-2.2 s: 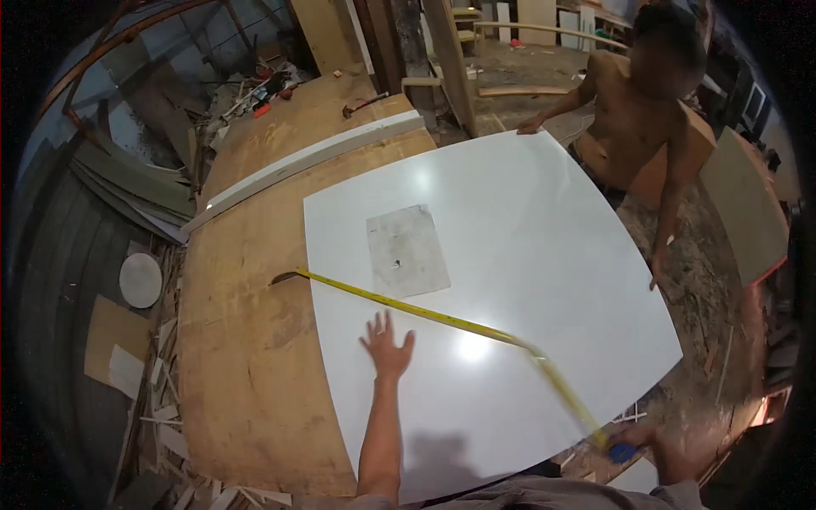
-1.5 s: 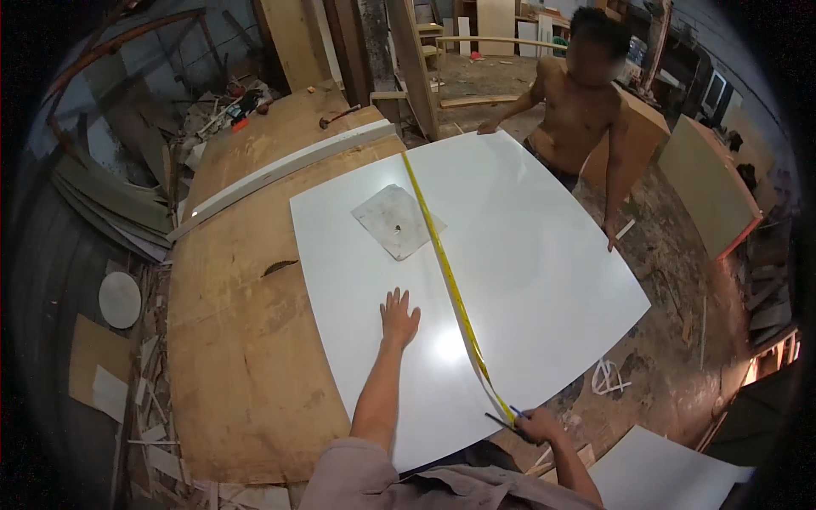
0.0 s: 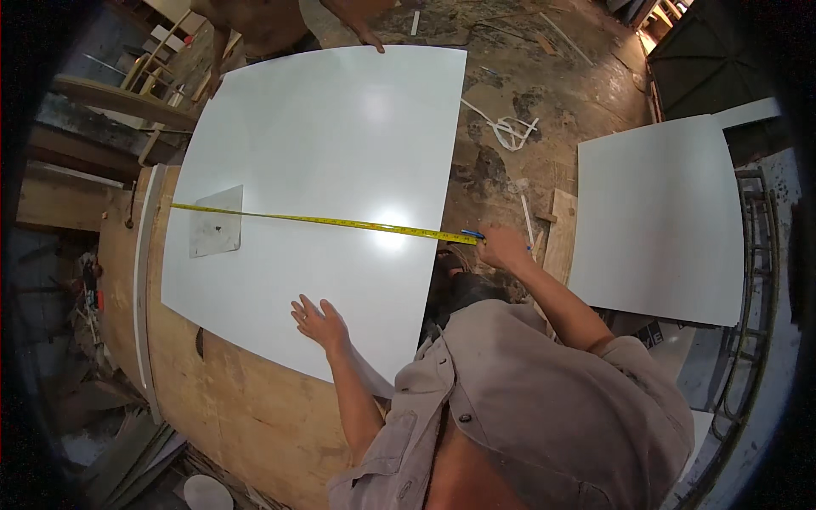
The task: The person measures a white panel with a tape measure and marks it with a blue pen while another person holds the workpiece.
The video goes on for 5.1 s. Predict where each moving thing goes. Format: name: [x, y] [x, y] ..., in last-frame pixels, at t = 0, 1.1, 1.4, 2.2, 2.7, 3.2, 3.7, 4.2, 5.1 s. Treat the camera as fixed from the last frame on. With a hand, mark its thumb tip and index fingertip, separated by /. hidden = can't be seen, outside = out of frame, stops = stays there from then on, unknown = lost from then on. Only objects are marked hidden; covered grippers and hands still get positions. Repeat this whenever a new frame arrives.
yellow tape measure: [486, 242] [477, 253] [465, 261] [366, 317] [371, 327] stops
blue pen: [473, 235] [474, 245] [456, 253] [355, 285] [396, 222] [265, 217] [262, 192] [279, 129] [247, 195]
left hand: [323, 301]/[300, 296] [325, 299]/[304, 295] [326, 296]/[301, 294] [341, 297]/[319, 291] [349, 310]/[329, 300] stops
right hand: [482, 245]/[484, 234] [476, 252]/[477, 247] [460, 262]/[462, 255] [360, 294]/[354, 287] [406, 221]/[393, 219] [274, 212]/[263, 211] [268, 189]/[256, 183] [287, 130]/[279, 122] [257, 191]/[246, 190]

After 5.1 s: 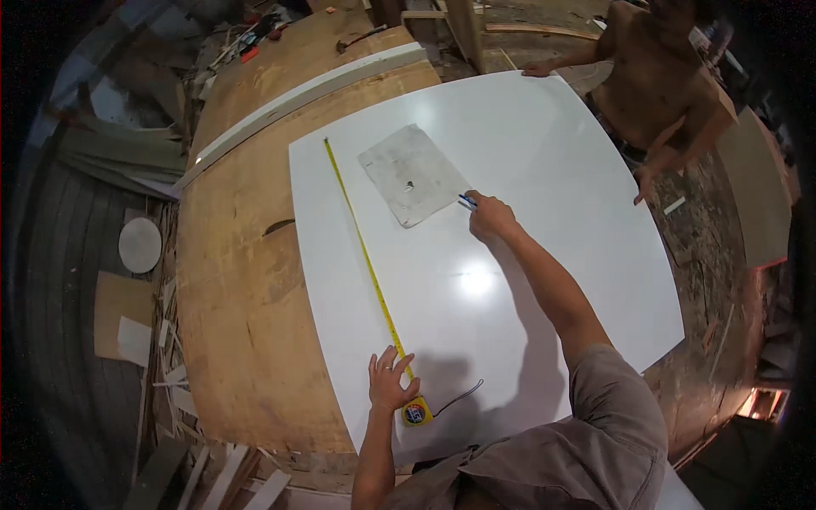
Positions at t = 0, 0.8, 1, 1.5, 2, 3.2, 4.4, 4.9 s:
yellow tape measure: [414, 412] [413, 412] [414, 409] [422, 398] [425, 392] [422, 390] stops
blue pen: [468, 203] [586, 263] [565, 323] [536, 401] [524, 423] stops
right hand: [479, 215]/[471, 197] [586, 271]/[592, 253] [565, 334]/[572, 313] [532, 410]/[546, 389] [518, 425]/[540, 410] [519, 417]/[539, 400] [515, 417]/[536, 401] [513, 417]/[532, 401]

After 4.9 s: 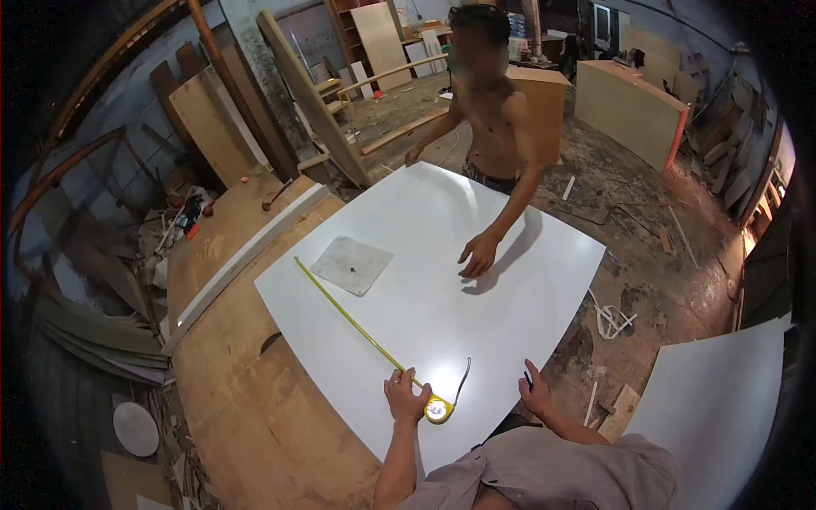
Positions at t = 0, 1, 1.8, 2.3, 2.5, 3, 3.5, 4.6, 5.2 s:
yellow tape measure: [437, 409] [438, 414] [454, 406] [445, 395] [447, 387] [435, 268] [435, 268] hidden hidden
blue pen: [529, 380] [432, 406] [449, 395] [448, 394] [449, 388] [500, 373] [555, 364] stops
right hand: [521, 382]/[528, 364] [439, 426]/[429, 397] [453, 420]/[449, 388] [453, 408]/[455, 391] [458, 399]/[458, 383] [498, 382]/[502, 368] [543, 357]/[548, 357] [536, 353]/[540, 353] [540, 352]/[548, 350]

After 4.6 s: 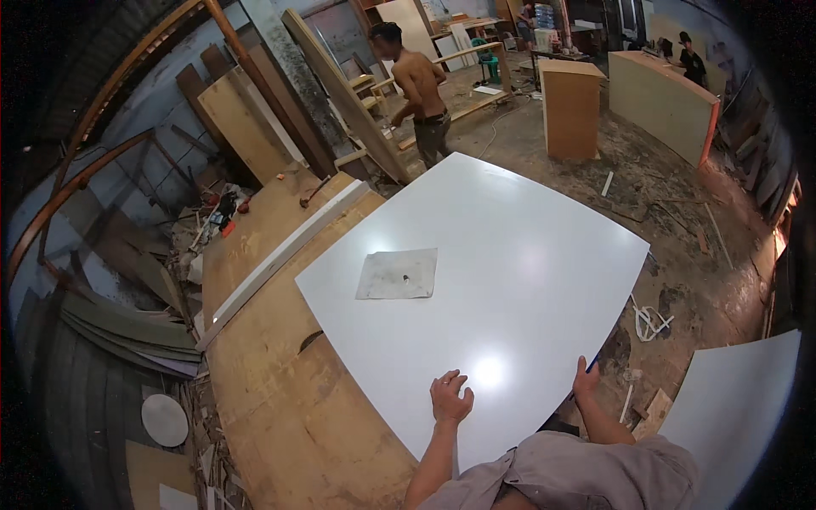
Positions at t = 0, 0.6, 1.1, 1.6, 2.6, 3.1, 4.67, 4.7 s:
left hand: [467, 389]/[465, 379] [472, 386]/[470, 376] [475, 384]/[474, 374] [472, 386]/[470, 376] [471, 387]/[468, 378] [472, 386]/[469, 376] [460, 390]/[447, 379] [461, 390]/[447, 378]
right hand: [581, 355]/[585, 355] [586, 354]/[593, 352] [592, 355]/[598, 354] [587, 356]/[594, 356] [586, 356]/[592, 356] [588, 355]/[590, 353] [616, 322]/[615, 326] [619, 317]/[618, 321]

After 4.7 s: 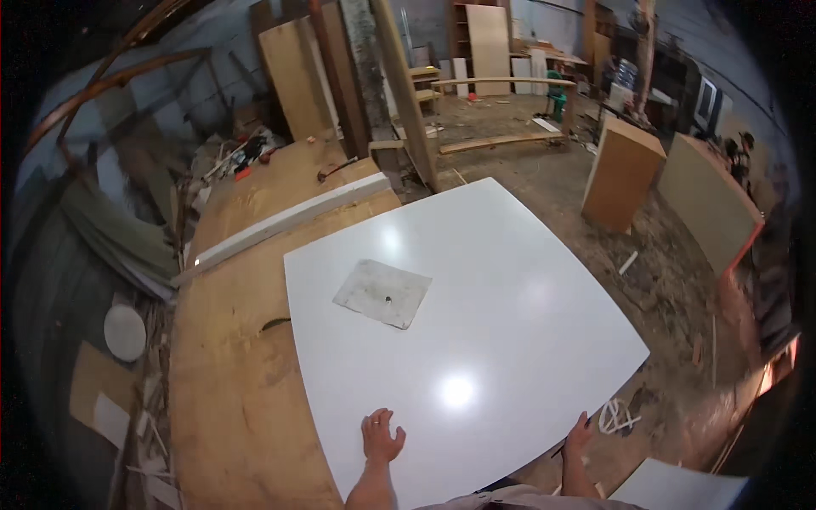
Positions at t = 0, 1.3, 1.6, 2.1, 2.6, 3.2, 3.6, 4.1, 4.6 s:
right hand: [584, 413]/[581, 416] [594, 405]/[583, 397] [595, 405]/[584, 397] [591, 401]/[576, 393] [597, 403]/[583, 396] [592, 407]/[581, 400] [587, 406]/[576, 399] stops

